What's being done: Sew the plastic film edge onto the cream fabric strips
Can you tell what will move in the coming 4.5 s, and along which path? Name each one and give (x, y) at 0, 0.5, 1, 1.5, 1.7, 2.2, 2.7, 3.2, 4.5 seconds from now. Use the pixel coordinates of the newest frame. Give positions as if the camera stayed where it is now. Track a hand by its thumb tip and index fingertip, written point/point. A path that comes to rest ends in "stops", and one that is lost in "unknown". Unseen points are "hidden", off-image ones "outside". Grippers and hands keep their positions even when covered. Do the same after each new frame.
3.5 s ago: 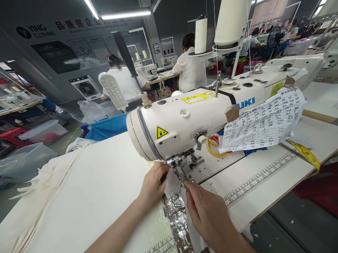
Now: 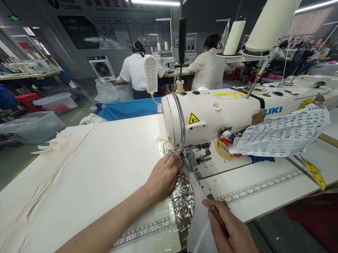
wooden-handled awl: hidden (206, 194) (198, 200) (190, 218) (202, 185) (197, 180) (196, 180) (195, 179) (193, 175)
translucent white fabric piece: (198, 211) (193, 203) (182, 201) (180, 198) (184, 192) (183, 185) (182, 185) stops
left hand: (175, 168)/(185, 162) (177, 170)/(185, 167) (178, 169)/(185, 163) (180, 161)/(181, 164) stops

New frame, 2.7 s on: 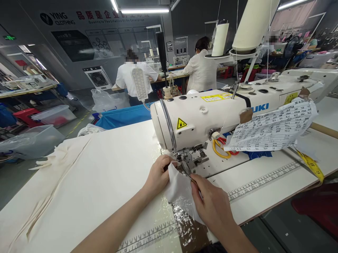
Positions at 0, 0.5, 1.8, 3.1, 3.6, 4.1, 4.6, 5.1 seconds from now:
wooden-handled awl: (194, 182) (193, 182) (190, 178) hidden hidden (211, 220) (207, 213) (199, 201)
translucent white fabric piece: (181, 188) (181, 188) (180, 186) (191, 216) (191, 215) (192, 213) (194, 208) (190, 201)
left hand: (175, 163)/(178, 167) (175, 164)/(178, 167) (175, 164)/(178, 165) (177, 176)/(186, 171) (177, 181)/(184, 169) (182, 184)/(185, 167) (185, 190)/(186, 172) (182, 186)/(185, 169)

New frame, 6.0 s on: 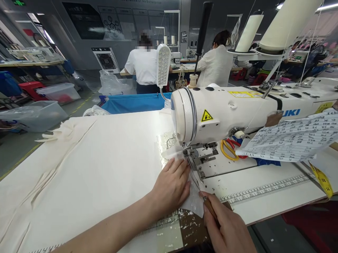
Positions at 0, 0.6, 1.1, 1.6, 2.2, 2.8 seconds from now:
wooden-handled awl: (206, 202) (223, 199) (224, 198) (225, 199) (199, 197) (194, 182)
translucent white fabric piece: (191, 188) (181, 161) (176, 153) (175, 150) (172, 145) (171, 143)
left hand: (190, 181)/(192, 167) (188, 184)/(192, 168) (191, 185)/(193, 169) (190, 183)/(192, 166) (187, 175)/(187, 164) (184, 172)/(187, 161)
right hand: (208, 206)/(200, 191) (218, 200)/(211, 192) (217, 198)/(211, 192) (216, 198)/(213, 188) (195, 193)/(188, 185) (193, 185)/(188, 175)

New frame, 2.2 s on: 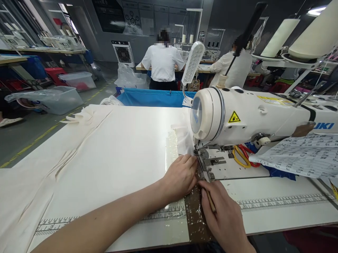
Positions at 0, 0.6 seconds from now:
wooden-handled awl: (209, 197) (204, 181)
right hand: (206, 192)/(199, 184) (203, 184)/(198, 174)

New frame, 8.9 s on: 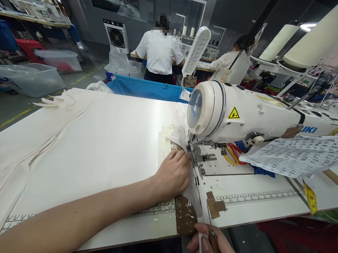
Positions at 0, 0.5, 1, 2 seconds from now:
wooden-handled awl: hidden hidden (211, 202) (197, 168)
translucent white fabric piece: (194, 195) (204, 209) (197, 194) (189, 178)
left hand: (189, 174)/(191, 161) (184, 160)/(187, 158) (185, 153)/(185, 155) (186, 152)/(187, 153)

